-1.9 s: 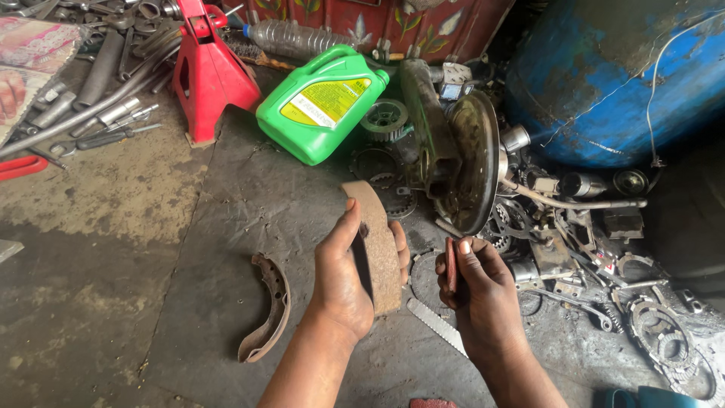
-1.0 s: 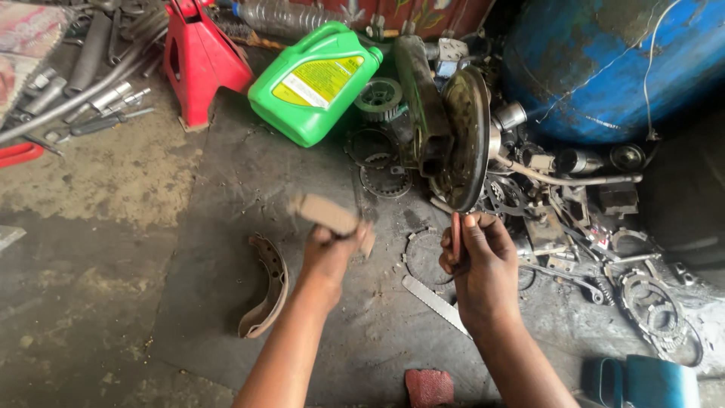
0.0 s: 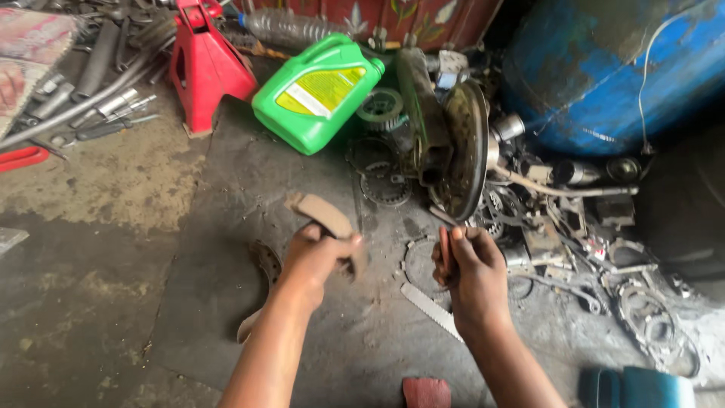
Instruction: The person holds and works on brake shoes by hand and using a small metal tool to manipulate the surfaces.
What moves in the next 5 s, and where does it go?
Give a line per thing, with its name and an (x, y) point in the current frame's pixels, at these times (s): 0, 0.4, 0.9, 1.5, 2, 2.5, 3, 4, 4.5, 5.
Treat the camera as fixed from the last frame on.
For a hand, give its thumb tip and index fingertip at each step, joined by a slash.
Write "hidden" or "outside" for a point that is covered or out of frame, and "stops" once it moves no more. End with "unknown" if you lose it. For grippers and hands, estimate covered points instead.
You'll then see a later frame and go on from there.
curved brake shoe: (334, 223) (352, 232) (365, 219) (373, 218) (382, 223) (385, 221) (368, 234) (398, 225) (399, 231) (425, 242)
small folded piece of red sandpaper: (444, 249) (447, 247) (432, 246) (432, 231) (427, 228) (411, 236) (430, 234) (412, 239) (409, 266) (440, 226)
left hand: (355, 239)/(350, 232) (370, 263)/(361, 246) (363, 215)/(369, 219) (374, 220)/(388, 208) (381, 224)/(398, 217) (381, 223)/(393, 219) (338, 199)/(380, 218) (396, 230)/(423, 265) (391, 228)/(409, 265) (419, 240)/(406, 271)
right hand: (459, 231)/(452, 237) (460, 230)/(453, 237) (442, 226)/(432, 225) (440, 235)/(433, 212) (438, 237)/(430, 211) (419, 253)/(413, 227) (442, 243)/(441, 219) (423, 247)/(422, 238) (413, 265)/(409, 263) (439, 248)/(433, 248)

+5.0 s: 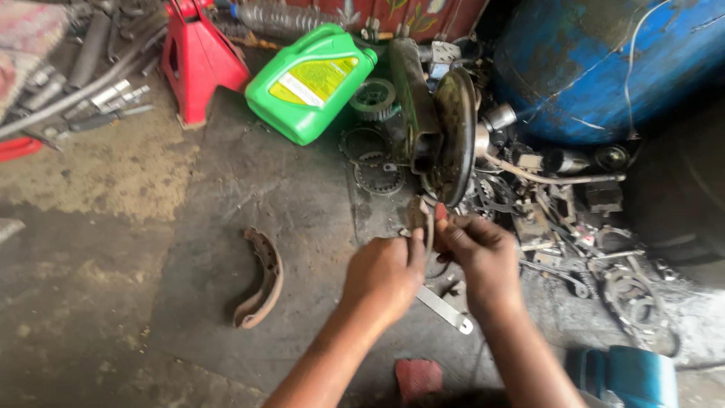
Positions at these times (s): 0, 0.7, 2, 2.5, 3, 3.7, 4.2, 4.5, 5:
curved brake shoe: (426, 235) (416, 234) (436, 241) (420, 223) (426, 216) (416, 219) (404, 226) (403, 226) (409, 233)
small folded piece of red sandpaper: (441, 219) (422, 252) (452, 229) (433, 240) (433, 235) (441, 223) (459, 215) (451, 221) (435, 226)
left hand: (420, 232)/(408, 264) (411, 234)/(398, 265) (435, 245)/(419, 279) (420, 225)/(413, 259) (421, 231)/(422, 260) (404, 209)/(414, 236) (393, 203)/(414, 236) (392, 203)/(412, 235) (400, 208)/(422, 241)
right hand: (440, 240)/(434, 240) (431, 254)/(425, 262) (451, 231)/(448, 238) (440, 241)/(439, 249) (435, 241)/(434, 249) (440, 235)/(437, 241) (464, 223)/(457, 227) (464, 224)/(452, 220) (448, 230)/(441, 236)

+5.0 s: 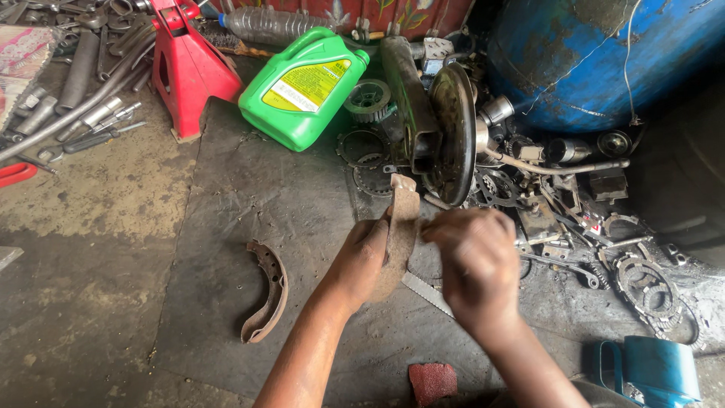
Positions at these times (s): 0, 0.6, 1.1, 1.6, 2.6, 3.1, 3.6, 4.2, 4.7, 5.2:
curved brake shoe: (401, 235) (399, 251) (395, 257) (384, 250) (379, 254) (389, 266) (393, 272) (379, 228) (391, 213) (403, 223)
small folded piece of red sandpaper: (426, 228) (421, 205) hidden hidden (388, 206) (405, 221) (408, 227) (391, 220) (409, 221) (423, 206)
left hand: (390, 210)/(414, 242) (391, 223)/(407, 250) (390, 225)/(412, 252) (384, 215)/(403, 237) (385, 210)/(392, 247) (401, 224)/(402, 255) (405, 229)/(408, 262) (384, 218)/(390, 243) (397, 213)/(408, 243) (416, 222)/(399, 278)
right hand: (440, 231)/(432, 237) (434, 219)/(418, 224) (429, 223)/(417, 221) (425, 250)/(404, 243) (526, 185)/(511, 176) (486, 203)/(482, 196) (448, 222)/(453, 208) (429, 217)/(423, 220) (409, 233)/(406, 246) (422, 216)/(411, 231)

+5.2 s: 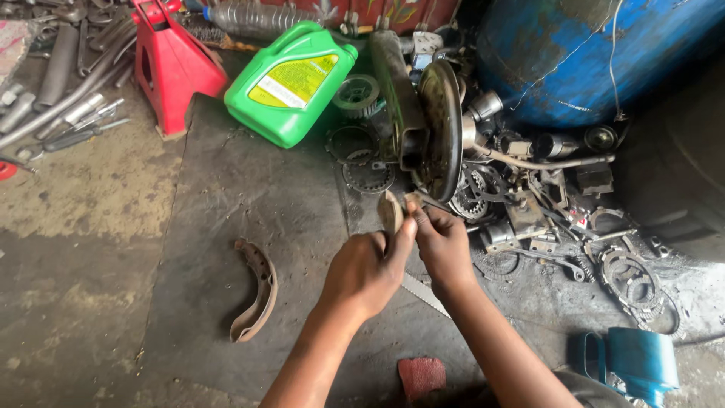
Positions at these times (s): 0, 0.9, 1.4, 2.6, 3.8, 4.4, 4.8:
curved brake shoe: (392, 222) (388, 232) (373, 217) (390, 221) (412, 232) (381, 219) (377, 219)
small folded piece of red sandpaper: (412, 204) (407, 230) (409, 222) (402, 237) (426, 203) (429, 203) (394, 236)
left hand: (405, 221)/(389, 277) (413, 236)/(394, 283) (389, 210)/(390, 263) (391, 225)/(398, 267) (425, 241)/(409, 283) (377, 207)/(384, 246) (382, 218)/(401, 236)
right hand: (411, 214)/(401, 229) (409, 233)/(399, 250) (420, 226)/(409, 242) (398, 239)/(393, 252) (427, 207)/(413, 219) (426, 208)/(422, 213) (389, 226)/(396, 244)

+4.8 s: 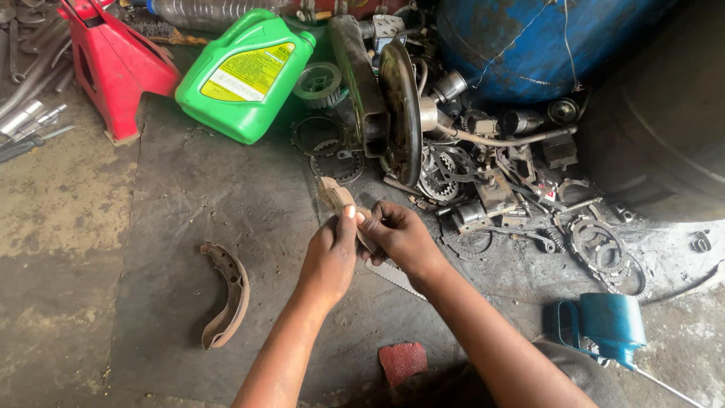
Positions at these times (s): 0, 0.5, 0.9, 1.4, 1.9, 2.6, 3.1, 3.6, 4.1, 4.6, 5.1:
curved brake shoe: (346, 207) (357, 218) (372, 232) (343, 203) (355, 207) (346, 212) (351, 212) (341, 222) (338, 218) (347, 214) (357, 218)
small folded piece of red sandpaper: (365, 224) (366, 220) (366, 204) (357, 223) (362, 233) (361, 226) (361, 220) (346, 236) hidden hidden hidden
left hand: (350, 206)/(372, 223) (350, 211)/(378, 222) (373, 222)/(383, 241) (343, 211)/(359, 214) (353, 213)/(372, 233) (350, 216)/(368, 234) (347, 221)/(364, 243) (337, 210)/(363, 221) (338, 210)/(359, 217) (346, 211)/(364, 227) (356, 219)/(376, 236)
right hand: (359, 214)/(367, 232) (361, 209)/(379, 232) (372, 193)/(379, 219) (358, 204)/(369, 234) (372, 210)/(376, 240) (361, 203)/(370, 228) (367, 204)/(373, 229) (352, 212)/(361, 225) (351, 214)/(364, 218) (362, 224)/(369, 223) (379, 209)/(381, 206)

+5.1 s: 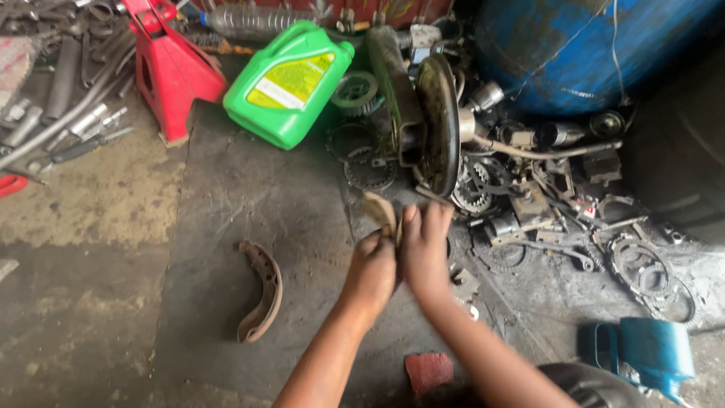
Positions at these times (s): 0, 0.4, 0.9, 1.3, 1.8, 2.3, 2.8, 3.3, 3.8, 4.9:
curved brake shoe: (389, 226) (396, 223) (376, 224) (376, 225) (369, 226) (376, 229) (370, 229) (370, 219) (365, 220) (362, 221)
small folded piece of red sandpaper: hidden hidden (388, 253) (426, 203) (414, 195) (394, 208) (383, 239) (381, 243) (382, 221) (378, 230)
left hand: (388, 227)/(406, 244) (388, 225)/(409, 242) (368, 210)/(384, 214) (363, 204)/(383, 218) (358, 208)/(376, 219) (362, 208)/(386, 215) (362, 215)/(380, 215) (353, 205)/(376, 217) (347, 207)/(373, 213) (348, 218)/(364, 215)
right hand: (410, 218)/(412, 215) (409, 220)/(420, 213) (389, 240)/(399, 244) (434, 206)/(432, 197) (429, 198)/(413, 186) (397, 219)/(400, 201) (389, 237)/(393, 233) (382, 246)/(396, 254) (383, 231)/(392, 237) (381, 245)/(389, 257)

